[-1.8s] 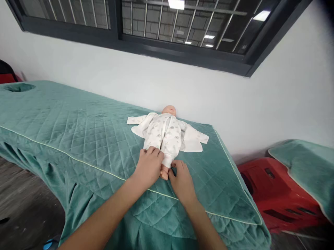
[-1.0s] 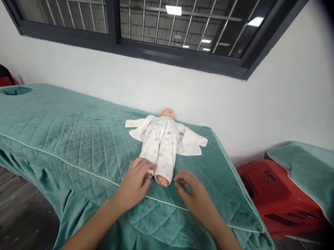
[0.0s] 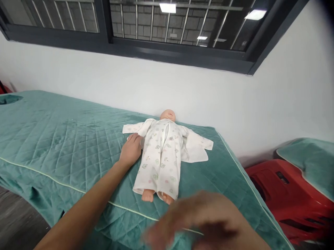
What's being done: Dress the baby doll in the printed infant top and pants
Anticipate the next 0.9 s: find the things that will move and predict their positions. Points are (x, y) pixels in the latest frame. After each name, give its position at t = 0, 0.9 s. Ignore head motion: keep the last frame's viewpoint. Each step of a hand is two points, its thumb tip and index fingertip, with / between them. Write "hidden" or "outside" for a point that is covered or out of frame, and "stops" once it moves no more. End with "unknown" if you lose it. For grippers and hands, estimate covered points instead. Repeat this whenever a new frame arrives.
left hand: (139, 144)/(144, 139) (155, 125)/(156, 126)
right hand: outside/(165, 228) (177, 123)/(177, 126)

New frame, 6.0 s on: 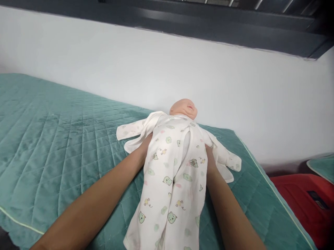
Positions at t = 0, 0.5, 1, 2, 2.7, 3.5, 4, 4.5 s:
baby doll: (184, 109) (184, 110) (183, 112) (189, 124) (189, 124) (183, 113) stops
white printed infant pants: (173, 177) (174, 178) (174, 178) (176, 186) (175, 189) (177, 170) (178, 175) (176, 187)
right hand: (192, 145)/(188, 141) (192, 145)/(189, 144) (198, 140)/(190, 137) outside/(164, 249) (213, 212)/(200, 200) (190, 178)/(182, 172) (193, 185)/(183, 180) (203, 192)/(195, 191)

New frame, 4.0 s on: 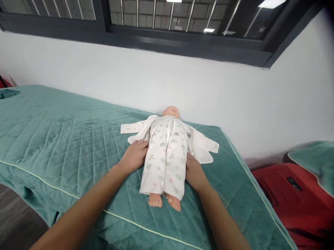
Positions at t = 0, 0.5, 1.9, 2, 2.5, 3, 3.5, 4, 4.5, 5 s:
white printed infant pants: (166, 155) (163, 162) stops
white printed infant top: (170, 133) (170, 133) (169, 133) (169, 133) (170, 144) stops
left hand: (149, 152)/(149, 154) (146, 155)/(145, 159) (157, 129)/(157, 136) (172, 140)/(175, 142) (169, 117)/(168, 119) (168, 112)/(169, 115) (167, 117)/(167, 118) (169, 112)/(170, 114) (172, 114)/(172, 116) (172, 116)/(172, 118)
right hand: (178, 163)/(171, 160) (184, 166)/(179, 166) (176, 139)/(182, 150) (183, 127)/(187, 139) (175, 118)/(176, 122) (175, 113)/(174, 117) (175, 114)/(174, 115) (174, 115)/(173, 115) (173, 116)/(174, 116) (171, 119)/(174, 119)

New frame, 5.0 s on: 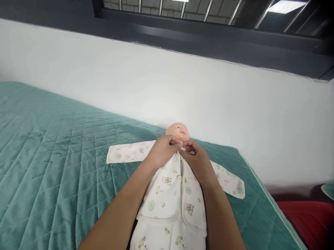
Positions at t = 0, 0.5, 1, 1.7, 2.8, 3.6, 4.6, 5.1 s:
white printed infant top: (175, 182) (175, 181) (173, 181) (172, 184) (172, 182) (173, 181) (176, 188) (177, 190)
left hand: (182, 144)/(181, 146) (176, 147)/(182, 142) (174, 145)/(178, 144) (177, 162)/(179, 164) (177, 164)/(178, 165) (175, 164)/(175, 160) (180, 191)/(176, 191) (180, 191)/(179, 187)
right hand: (180, 148)/(182, 146) (179, 150)/(183, 146) (187, 152)/(188, 153) (187, 167)/(185, 163) (174, 173)/(180, 162) (174, 174)/(179, 159) (184, 186)/(185, 193) (186, 183)/(186, 196)

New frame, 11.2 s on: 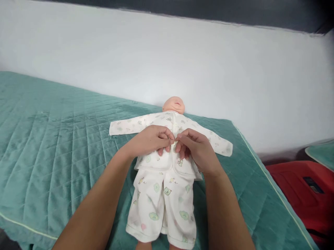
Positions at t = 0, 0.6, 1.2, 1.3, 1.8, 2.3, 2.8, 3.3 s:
left hand: (169, 143)/(172, 144) (167, 143)/(172, 142) (169, 141)/(170, 143) (171, 141)/(171, 144) (173, 140)/(173, 145) (173, 140)/(174, 144) (172, 125)/(170, 127) (151, 103)/(146, 125)
right hand: (178, 135)/(180, 143) (179, 134)/(180, 143) (185, 129)/(186, 138) (185, 129)/(186, 137) (186, 128)/(187, 136) (188, 132)/(186, 140) (194, 128)/(195, 134) (223, 122)/(213, 144)

